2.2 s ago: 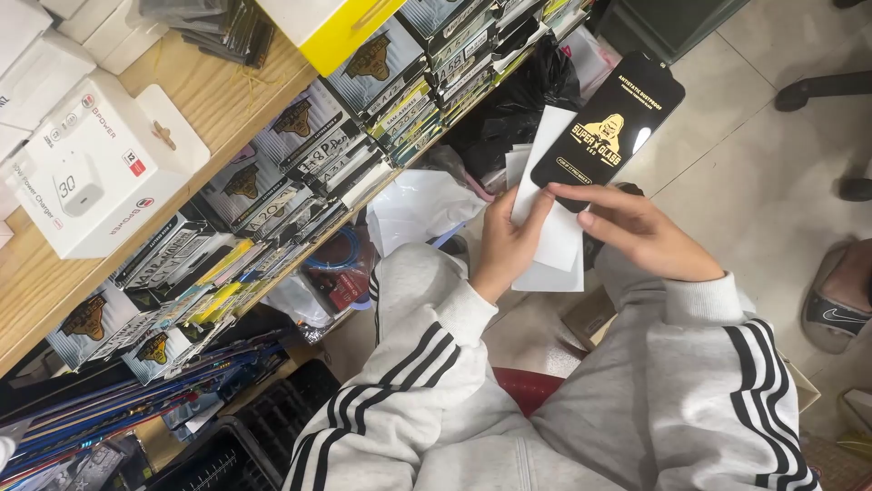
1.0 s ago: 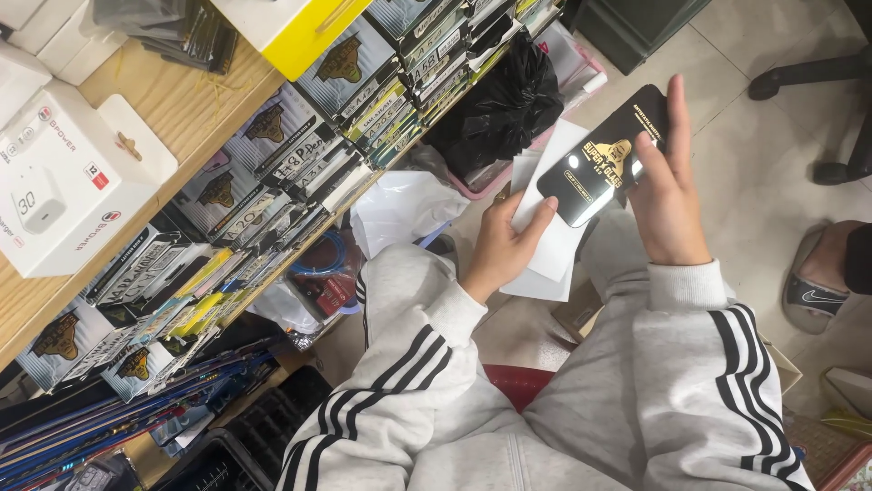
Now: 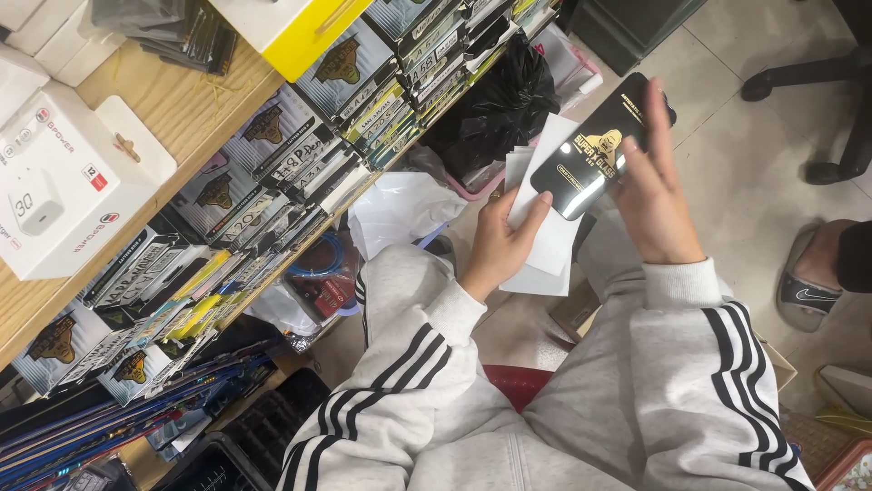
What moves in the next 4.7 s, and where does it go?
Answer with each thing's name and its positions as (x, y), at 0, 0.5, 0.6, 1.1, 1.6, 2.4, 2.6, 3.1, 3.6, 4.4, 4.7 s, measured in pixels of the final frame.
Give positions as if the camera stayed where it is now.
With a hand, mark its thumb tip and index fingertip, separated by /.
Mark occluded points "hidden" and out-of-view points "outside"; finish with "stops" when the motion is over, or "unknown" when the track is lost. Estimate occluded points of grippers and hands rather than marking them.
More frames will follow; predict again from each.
black screen protector with gold gorilla logo: (601, 147) (570, 122) (567, 118) (588, 140) (568, 118) (581, 131) (591, 137) (592, 141) (596, 150) stops
stack of white paper sleeves: (541, 232) (525, 220) (526, 219) (537, 227) (528, 219) (532, 224) stops
white paper sleeve: (550, 205) (526, 190) (525, 188) (543, 200) (527, 187) (536, 194) (543, 198) stops
left hand: (547, 199)/(554, 200) (524, 173)/(530, 188) (522, 171)/(528, 185) (550, 182)/(546, 201) (525, 170)/(529, 184) (534, 182)/(538, 192) (546, 185)/(546, 203) (547, 186)/(545, 202) (551, 192)/(548, 206) (544, 193)/(544, 201) (550, 188)/(545, 206)
right hand: (625, 139)/(652, 82) (557, 208)/(526, 184) (562, 204)/(531, 189) (634, 141)/(664, 91) (562, 215)/(533, 200) (557, 204)/(527, 182) (608, 156)/(602, 108) (567, 195)/(547, 147) (605, 153)/(588, 117) (562, 195)/(529, 172) (629, 138)/(648, 85)

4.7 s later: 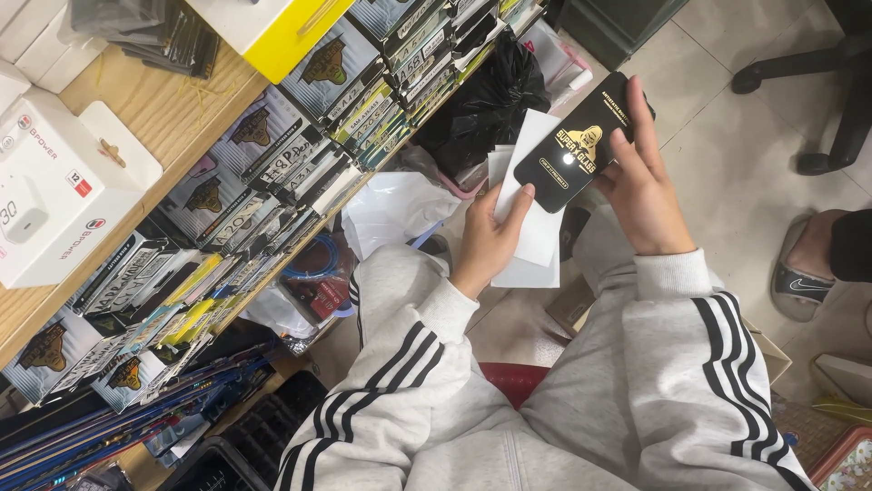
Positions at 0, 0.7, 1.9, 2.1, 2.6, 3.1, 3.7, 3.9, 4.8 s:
black screen protector with gold gorilla logo: (583, 143) (567, 126) (570, 129) (580, 145) (579, 137) (584, 138) (573, 162) (647, 115) (651, 112)
stack of white paper sleeves: (529, 225) (523, 217) (522, 219) (529, 226) (527, 224) (530, 224) (533, 230) (536, 223) (553, 236)
white paper sleeve: (535, 198) (524, 190) (525, 192) (536, 200) (529, 196) (533, 197) (539, 229) (543, 224) (557, 240)
left hand: (540, 184)/(536, 203) (527, 174)/(529, 191) (526, 176)/(530, 195) (528, 189)/(536, 199) (536, 179)/(534, 199) (541, 183)/(538, 209) (530, 182)/(529, 180) (538, 188)/(539, 188) (553, 205)/(558, 200)
right hand: (616, 132)/(634, 80) (582, 159)/(557, 130) (598, 146)/(612, 90) (608, 136)/(644, 79) (560, 181)/(537, 143) (596, 143)/(590, 129) (568, 167)/(565, 157) (651, 120)/(650, 111) (667, 119)/(663, 108)

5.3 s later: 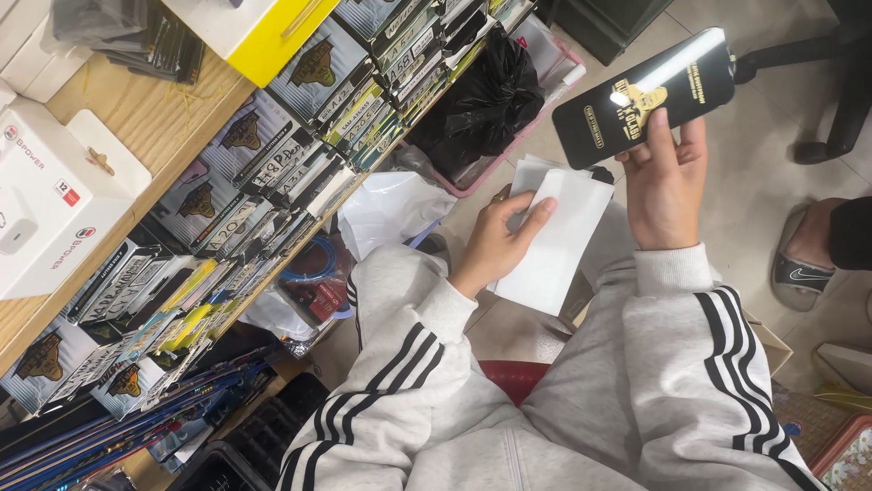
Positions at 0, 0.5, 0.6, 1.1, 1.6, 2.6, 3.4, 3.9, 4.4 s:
black screen protector with gold gorilla logo: (643, 100) (608, 123) (597, 135) (582, 160) (532, 224) hidden hidden hidden hidden
stack of white paper sleeves: (549, 236) (546, 233) (545, 233) (544, 234) (524, 223) (524, 212) (529, 214) (515, 211) (512, 208)
white paper sleeve: (555, 241) (549, 236) (547, 236) (547, 236) (530, 227) (676, 303) (647, 290) hidden hidden
left hand: (548, 208)/(553, 211) (547, 198)/(552, 194) (548, 196)/(555, 193) (542, 197)/(557, 197) (524, 182)/(532, 185) (505, 185)/(535, 198) (517, 184)/(545, 192) (493, 192)/(524, 180) (507, 184)/(511, 154)
right hand: (660, 106)/(658, 99) (624, 121)/(615, 106) (606, 129)/(597, 113) (610, 139)/(620, 102) (556, 174)/(547, 162) (710, 303)/(720, 310) (673, 299)/(679, 289) (644, 161)/(639, 149) (567, 137)/(561, 128)

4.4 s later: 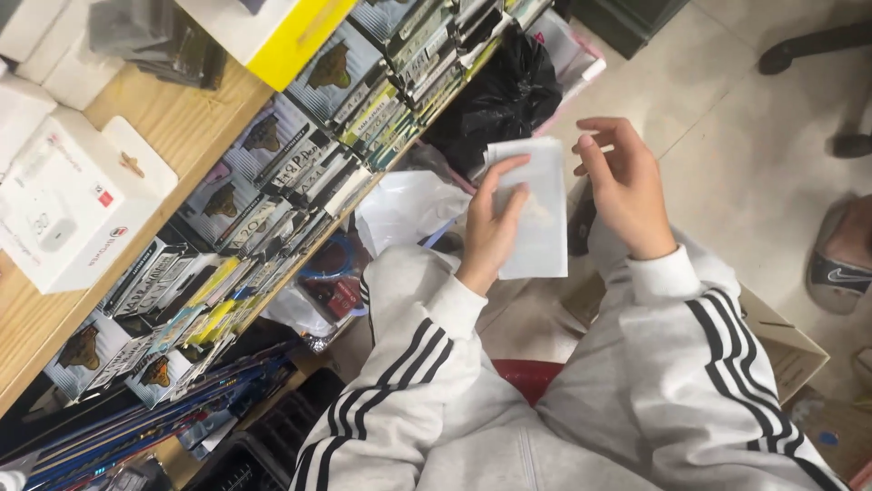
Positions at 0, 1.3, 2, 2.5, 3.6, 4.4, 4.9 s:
black screen protector with gold gorilla logo: hidden (557, 218) (625, 133) (638, 122) (592, 119) (590, 119) (598, 135)
stack of white paper sleeves: (529, 207) (552, 220) (565, 217) (557, 215) (545, 215) (537, 218) (542, 222)
left hand: (524, 183)/(527, 153) (566, 196)/(563, 202) (564, 195)/(569, 211) (554, 187)/(548, 216) (552, 173)/(552, 178) (533, 182)/(542, 177) (544, 185)/(555, 183)
right hand: (585, 134)/(579, 125) (588, 160)/(579, 166) (650, 120)/(642, 129) (677, 113)/(657, 99) (594, 153)/(565, 124) (551, 197)/(520, 164) (623, 125)/(655, 70)

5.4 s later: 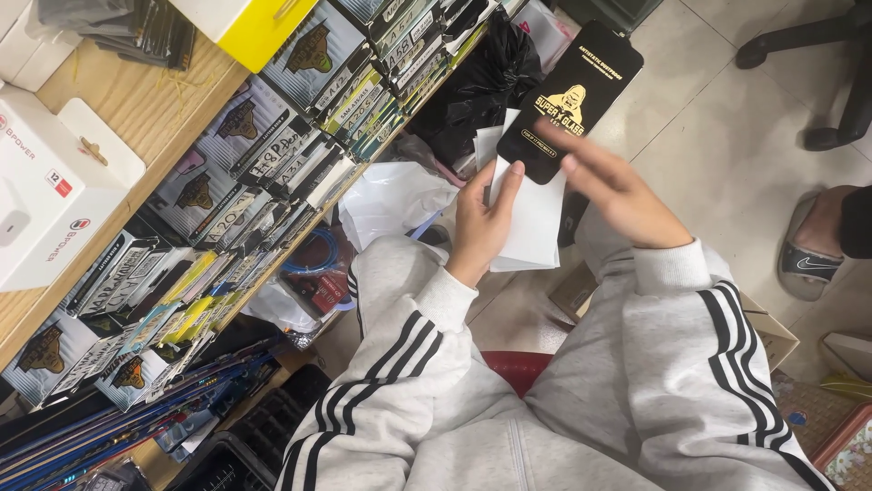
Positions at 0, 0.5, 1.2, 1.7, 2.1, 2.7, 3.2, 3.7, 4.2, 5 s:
black screen protector with gold gorilla logo: (570, 102) (558, 101) (569, 102) (580, 116) (591, 124) (584, 117) (590, 130) (582, 117) (575, 114) (565, 108)
left hand: (529, 158)/(527, 164) (521, 152)/(525, 163) (517, 167)/(525, 157) (523, 171)/(532, 179) (534, 176)/(544, 170) (529, 169)/(532, 172) (543, 171)/(542, 175) (530, 166)/(529, 169) (518, 168)/(527, 162) (511, 164)/(520, 152)
right hand: (565, 160)/(538, 125) (568, 153)/(561, 103) (614, 118)/(629, 65) (545, 192)/(522, 143) (608, 121)/(620, 68) (534, 206)/(508, 159) (613, 121)/(650, 58) (555, 173)/(529, 139) (583, 141)/(598, 80) (597, 128)/(632, 64)

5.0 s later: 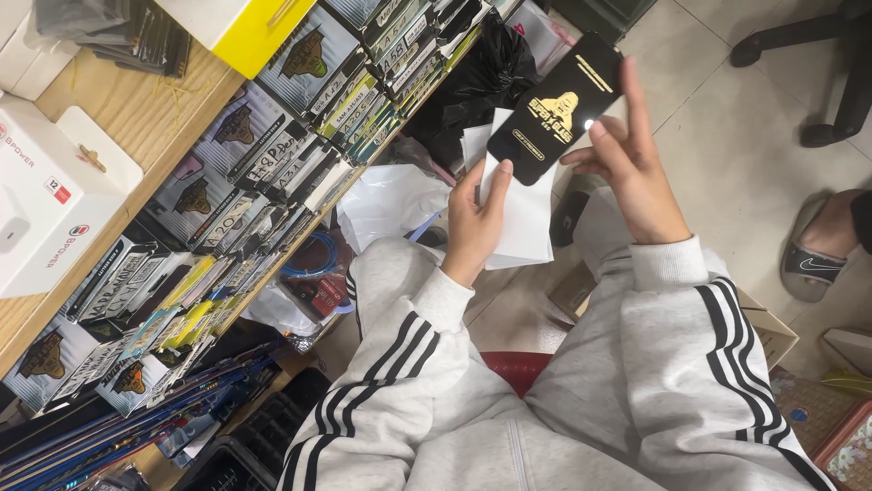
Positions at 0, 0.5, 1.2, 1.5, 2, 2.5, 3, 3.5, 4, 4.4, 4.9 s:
black screen protector with gold gorilla logo: (559, 109) (545, 100) (566, 112) (561, 109) (570, 121) (569, 115) (570, 123) (576, 122) (573, 126) (578, 126) (577, 133)
left hand: (506, 165)/(515, 153) (508, 157)/(507, 159) (512, 167)/(522, 159) (505, 166)/(515, 154) (517, 170)/(525, 159) (522, 159)/(520, 160) (525, 166)/(524, 167) (529, 165)/(527, 166) (532, 168)/(526, 168) (523, 176)/(526, 169) (534, 170)/(527, 168)
right hand: (590, 128)/(623, 64) (528, 206)/(501, 183) (582, 136)/(613, 70) (534, 206)/(507, 161) (593, 125)/(637, 61) (549, 176)/(527, 131) (559, 157)/(574, 88) (557, 160)/(548, 111) (550, 165)/(543, 115) (529, 196)/(502, 161) (598, 123)/(631, 65)

